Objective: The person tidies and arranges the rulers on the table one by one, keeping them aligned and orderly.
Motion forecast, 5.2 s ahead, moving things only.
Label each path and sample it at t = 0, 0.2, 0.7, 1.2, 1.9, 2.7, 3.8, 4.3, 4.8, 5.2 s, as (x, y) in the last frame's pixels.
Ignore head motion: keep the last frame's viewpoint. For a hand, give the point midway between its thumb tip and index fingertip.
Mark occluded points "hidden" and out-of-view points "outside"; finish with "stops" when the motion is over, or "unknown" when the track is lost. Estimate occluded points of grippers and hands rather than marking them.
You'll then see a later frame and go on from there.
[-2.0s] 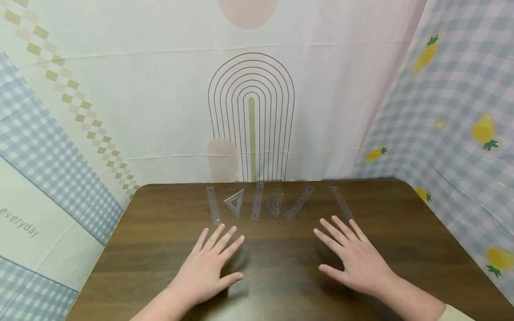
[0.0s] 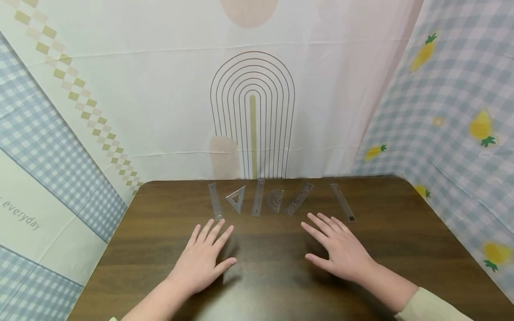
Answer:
left hand: (237, 241) (235, 240) (232, 236) (230, 234) (225, 231) (220, 227) (217, 222) (215, 220) (214, 218) unknown
right hand: (305, 239) (303, 236) (294, 231) (286, 231) (278, 229) (268, 224) unknown

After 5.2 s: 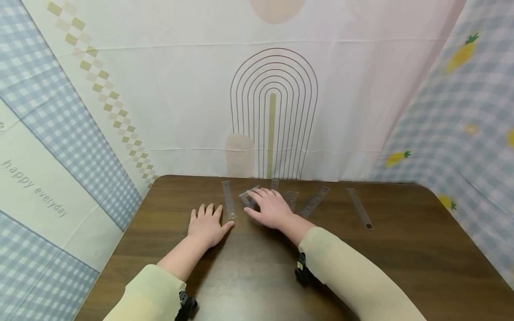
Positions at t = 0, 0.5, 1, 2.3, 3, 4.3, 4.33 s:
right hand: (248, 200) (241, 194) (236, 190) (229, 184) (229, 185) (234, 179) (235, 178)

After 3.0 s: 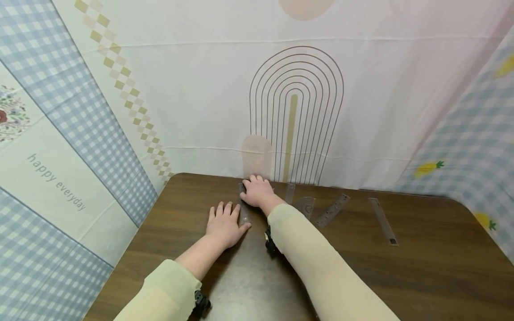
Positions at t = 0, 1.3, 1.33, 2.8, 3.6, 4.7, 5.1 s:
clear plastic straight ruler: (243, 204) (246, 202) (246, 202) (249, 201) (258, 208) (262, 220) (261, 228)
right hand: (244, 186) (249, 181) (249, 180) (253, 176) (263, 182) (267, 192) (265, 200)

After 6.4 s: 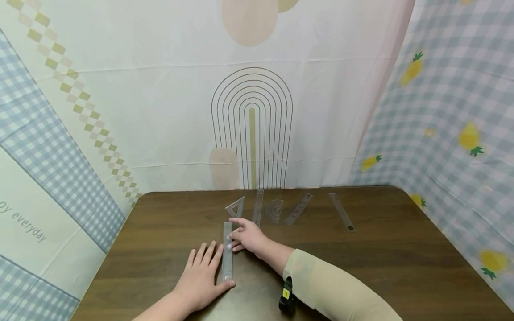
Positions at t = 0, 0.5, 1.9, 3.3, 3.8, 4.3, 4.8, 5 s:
clear plastic straight ruler: (227, 251) (226, 256) (225, 259) (227, 268) stops
right hand: (231, 226) (230, 232) (232, 235) (231, 234) (233, 234) (242, 234) (254, 234) (257, 233)

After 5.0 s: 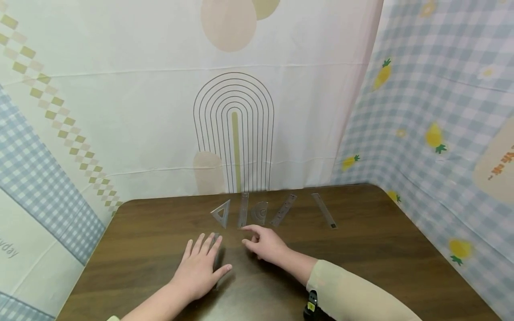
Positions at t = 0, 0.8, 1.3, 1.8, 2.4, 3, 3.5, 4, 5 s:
right hand: (243, 235) (251, 226) (254, 216) (257, 208) (255, 201) (253, 199) (249, 196) stops

